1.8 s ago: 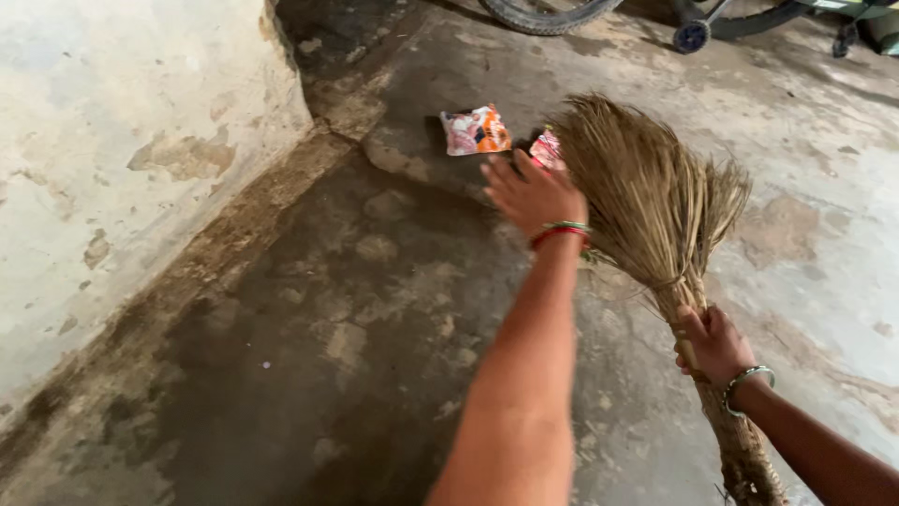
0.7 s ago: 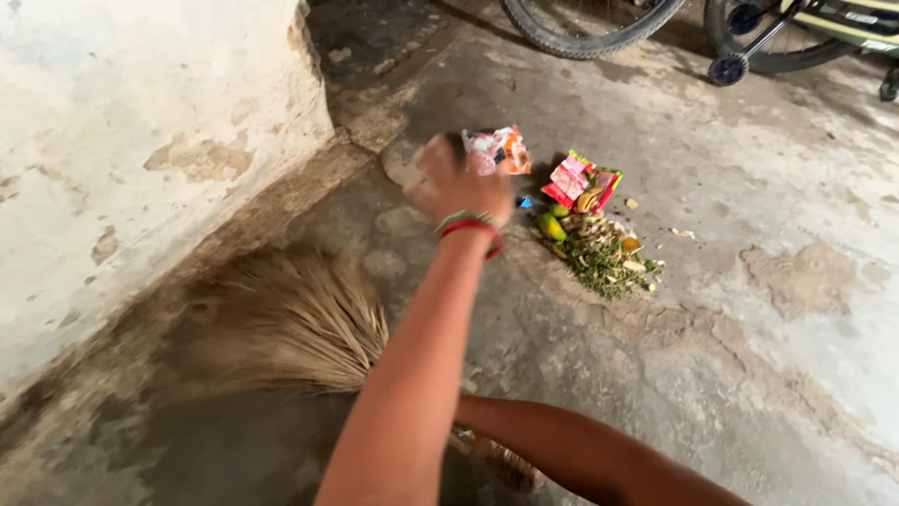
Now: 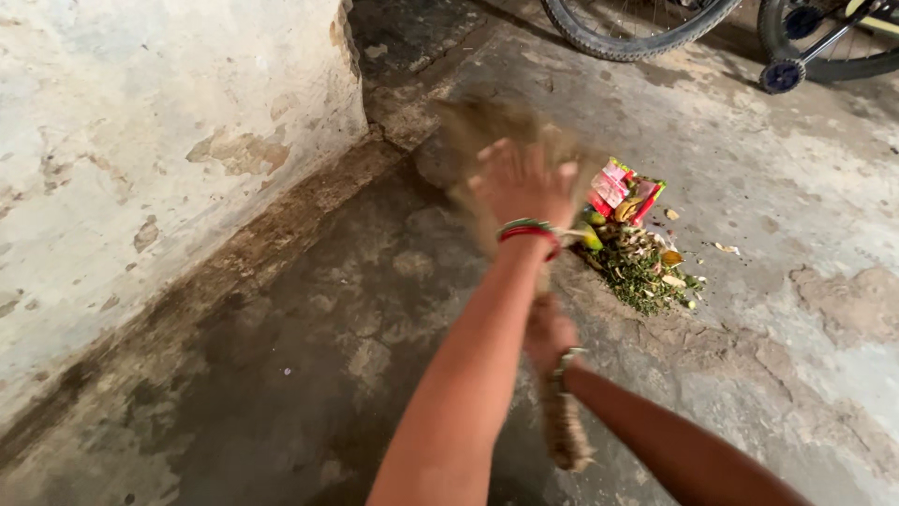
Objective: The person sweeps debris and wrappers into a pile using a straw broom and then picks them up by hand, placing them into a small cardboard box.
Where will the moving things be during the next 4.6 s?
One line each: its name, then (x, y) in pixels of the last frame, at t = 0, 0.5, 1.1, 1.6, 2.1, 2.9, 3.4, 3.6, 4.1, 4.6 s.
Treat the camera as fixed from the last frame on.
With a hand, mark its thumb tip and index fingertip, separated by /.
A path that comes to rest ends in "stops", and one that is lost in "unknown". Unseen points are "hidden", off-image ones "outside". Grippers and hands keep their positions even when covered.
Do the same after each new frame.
straw hand broom: (523, 246) (479, 232) (631, 336) (711, 286) (706, 399) (702, 366) (720, 450) (784, 373) (792, 419) (787, 457)
pile of green vegetable scraps: (636, 264) (636, 264) (700, 284) (679, 299) (659, 237) (693, 236) (693, 236) (666, 222) (657, 235) (657, 235)
left hand: (569, 164)/(535, 144) (504, 162)/(469, 143) (601, 181)/(569, 160) (569, 183)/(544, 160) (614, 249)/(600, 241) (600, 305)/(602, 312) (642, 263)/(648, 265) (654, 277)/(657, 274) (656, 273)/(660, 273) (660, 261)/(659, 261)
right hand: (524, 311)/(540, 308) (466, 287)/(469, 282) (643, 389)/(656, 365) (719, 351)/(735, 340) (738, 460)/(747, 454) (729, 434)/(739, 417) (765, 500)/(788, 493) (809, 430)/(819, 444) (823, 487)/(844, 504) outside

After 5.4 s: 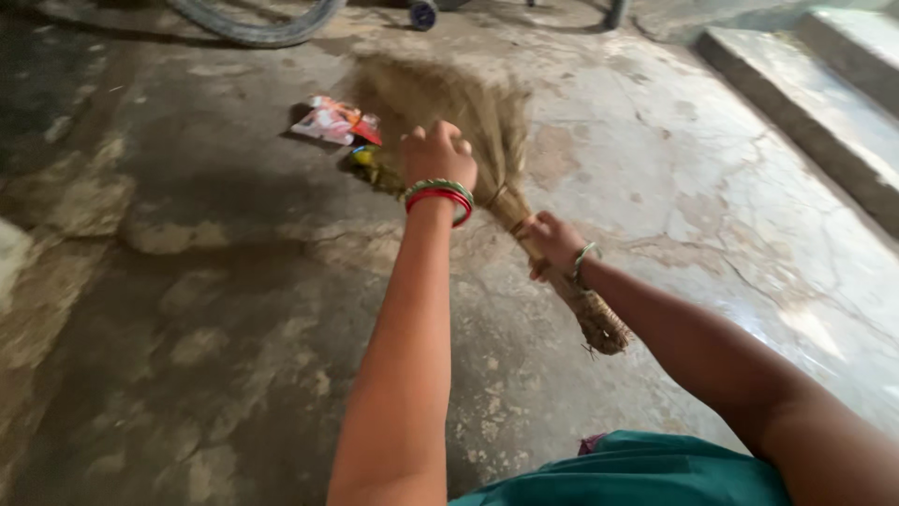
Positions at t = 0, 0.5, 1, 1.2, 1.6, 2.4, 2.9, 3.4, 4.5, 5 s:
straw hand broom: (492, 190) (755, 201) (594, 191) (553, 171) (724, 156) (725, 126) (662, 166) (772, 128) (765, 153) (626, 139)
left hand: (461, 144)/(452, 135) (524, 219)/(513, 193) (519, 225)/(501, 209) (541, 210)/(528, 190) (564, 199)/(550, 180) (612, 165)/(610, 155) (603, 165)/(605, 158) (665, 161)/(671, 137) (625, 180)/(613, 160) (601, 170)/(587, 152)
right hand: (529, 231)/(529, 225) (687, 207)/(723, 231) (554, 238)/(592, 219) (534, 237)/(564, 206) (653, 212)/(705, 203) (706, 182)/(716, 161) (639, 217)/(660, 212) (720, 163)/(731, 176) (719, 187)/(735, 193) (644, 218)/(656, 202)

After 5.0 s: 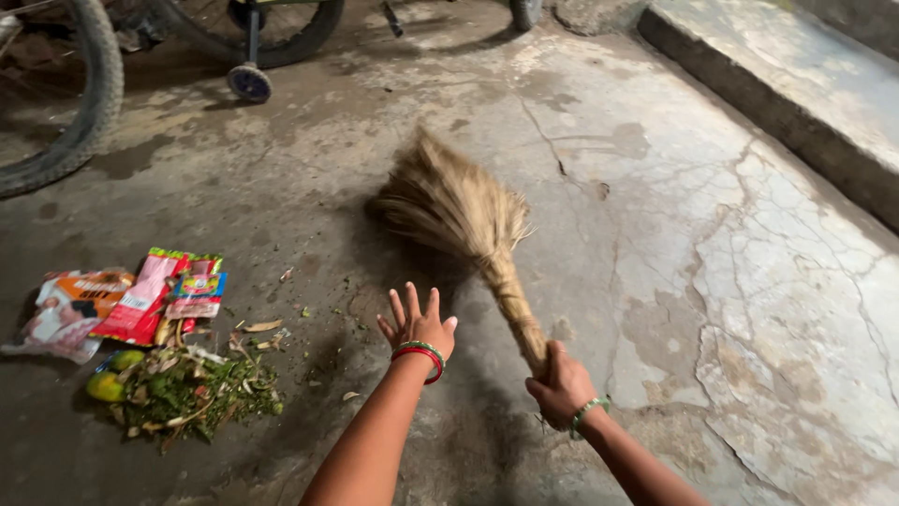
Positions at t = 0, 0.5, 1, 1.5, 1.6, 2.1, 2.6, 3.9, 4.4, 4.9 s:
straw hand broom: (489, 253) (609, 205) (397, 167) (413, 205) (461, 199) (369, 301) (429, 311) (265, 484) (100, 420) (321, 381)
pile of green vegetable scraps: (185, 391) (185, 391) (185, 391) (185, 391) (185, 391) (185, 391) (185, 391) (185, 391) (191, 422) (190, 384)
left hand: (452, 320)/(432, 288) (401, 316)/(380, 287) (386, 313)/(366, 287) (391, 300)/(376, 283) (389, 296)/(376, 280) (386, 327)/(369, 330) (406, 364)/(384, 354) outside (73, 502)/outside (315, 404)/(300, 424)
right hand: (530, 380)/(546, 346) (572, 266)/(612, 247) (433, 243)/(443, 209) (504, 331)/(510, 278) (514, 327)/(529, 280) (398, 417)/(423, 385) (352, 467)/(367, 442) (214, 285)/(214, 280) (333, 188)/(334, 187) (332, 270)/(332, 270)

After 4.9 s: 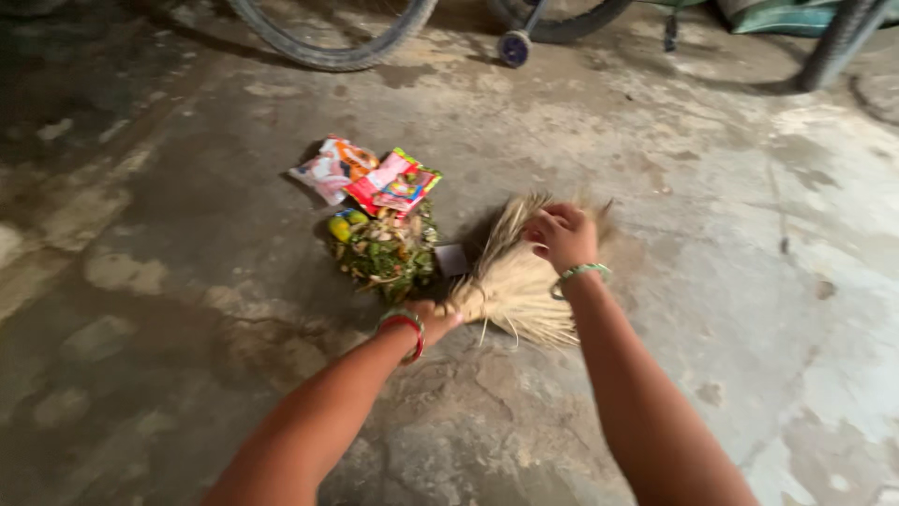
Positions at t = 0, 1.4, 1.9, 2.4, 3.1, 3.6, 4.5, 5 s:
straw hand broom: (478, 298) (320, 104) (139, 247) (256, 220) (199, 217) (362, 154) (305, 174) (512, 134)
white and orange wrapper: (332, 169) (332, 169) (332, 169) (347, 179) (350, 190) (388, 173) (353, 255) (353, 255)
red and pink wrapper: (381, 180) (381, 180) (381, 180) (381, 180) (381, 180) (412, 169) (404, 185) (404, 185)
left hand: (469, 311)/(446, 323) (343, 177)/(320, 169) (196, 281)/(176, 282) (255, 281)/(240, 241) (238, 252)/(211, 255) (344, 205)/(341, 181) (309, 256)/(309, 258) (494, 228)/(473, 194)
right hand: (539, 211)/(536, 212) (395, 243)/(388, 247) (464, 244)/(463, 248) (453, 226)/(451, 230) (531, 241)/(529, 245) (543, 261)/(541, 265) (353, 279)/(345, 294) (507, 237)/(498, 242)

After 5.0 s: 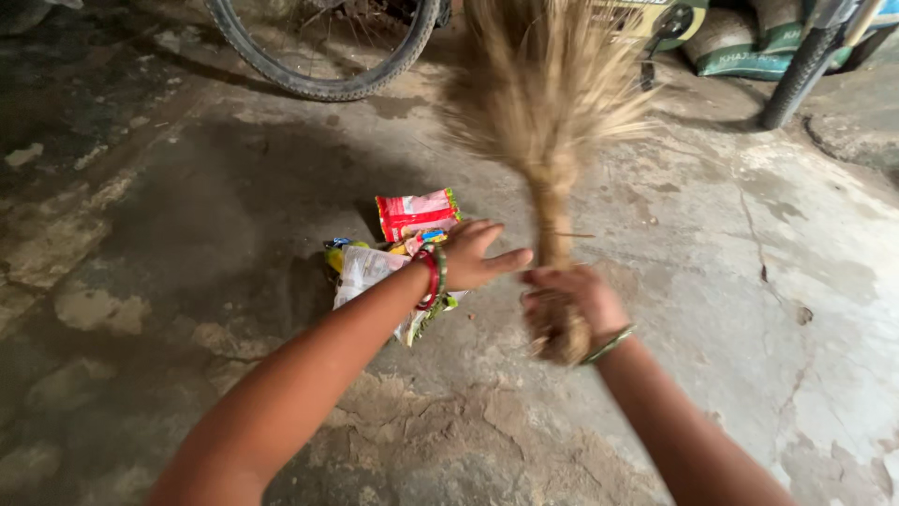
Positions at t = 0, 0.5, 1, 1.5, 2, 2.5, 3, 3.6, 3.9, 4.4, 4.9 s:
straw hand broom: (551, 169) (632, 257) (490, 201) (534, 226) (552, 272) (540, 250) (198, 186) (298, 280) (246, 271) (221, 258) (277, 250)
red and pink wrapper: (417, 214) (417, 214) (417, 214) (427, 241) (432, 231) stops
left hand: (526, 261)/(499, 225) (384, 260)/(364, 245) (364, 260)/(344, 240) (368, 284)/(346, 254) (355, 283)/(337, 252) (542, 290)/(520, 313) (270, 245)/(219, 224) (280, 371)/(267, 308) (207, 380)/(193, 304) (239, 315)/(211, 274) (255, 334)/(240, 269)
right hand: (543, 271)/(531, 276) (573, 287)/(607, 272) (505, 267)/(513, 220) (604, 356)/(598, 285) (566, 367)/(589, 319) (535, 371)/(556, 316) (409, 304)/(395, 294) (439, 299)/(431, 294) (485, 256)/(475, 250) (545, 282)/(536, 278) (535, 273)/(528, 269)

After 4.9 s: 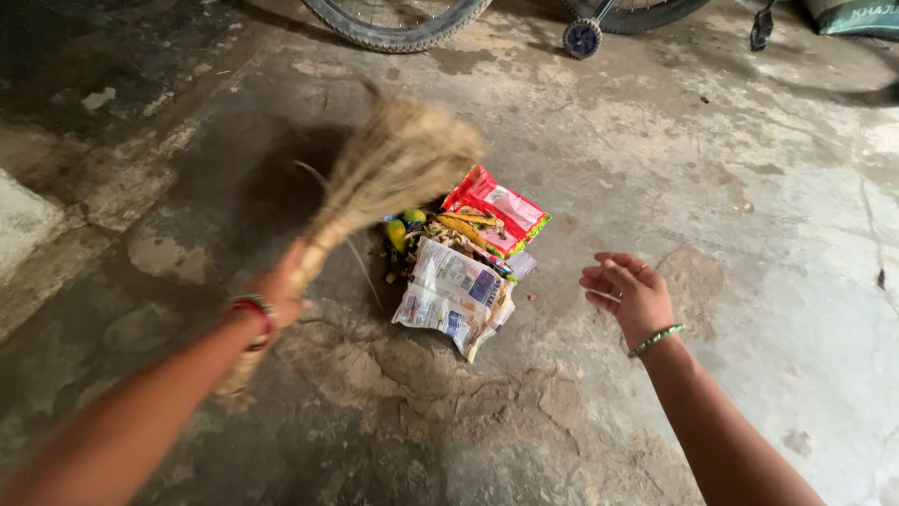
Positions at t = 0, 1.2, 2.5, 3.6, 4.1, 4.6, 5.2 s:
straw hand broom: (332, 222) (538, 184) (620, 209) (646, 234) (281, 359) (359, 298) (17, 389)
left hand: (310, 307)/(296, 240) (546, 257)/(553, 252) (481, 326)/(483, 303) (569, 293)/(526, 279) (352, 451)/(347, 455) (347, 362)/(313, 361) (146, 427)/(153, 410)
right hand: (610, 265)/(601, 260) (546, 349)/(520, 327) (655, 345)/(677, 276) (593, 354)/(603, 350) (446, 417)/(457, 444) (465, 394)/(473, 400) (224, 500)/(221, 446)

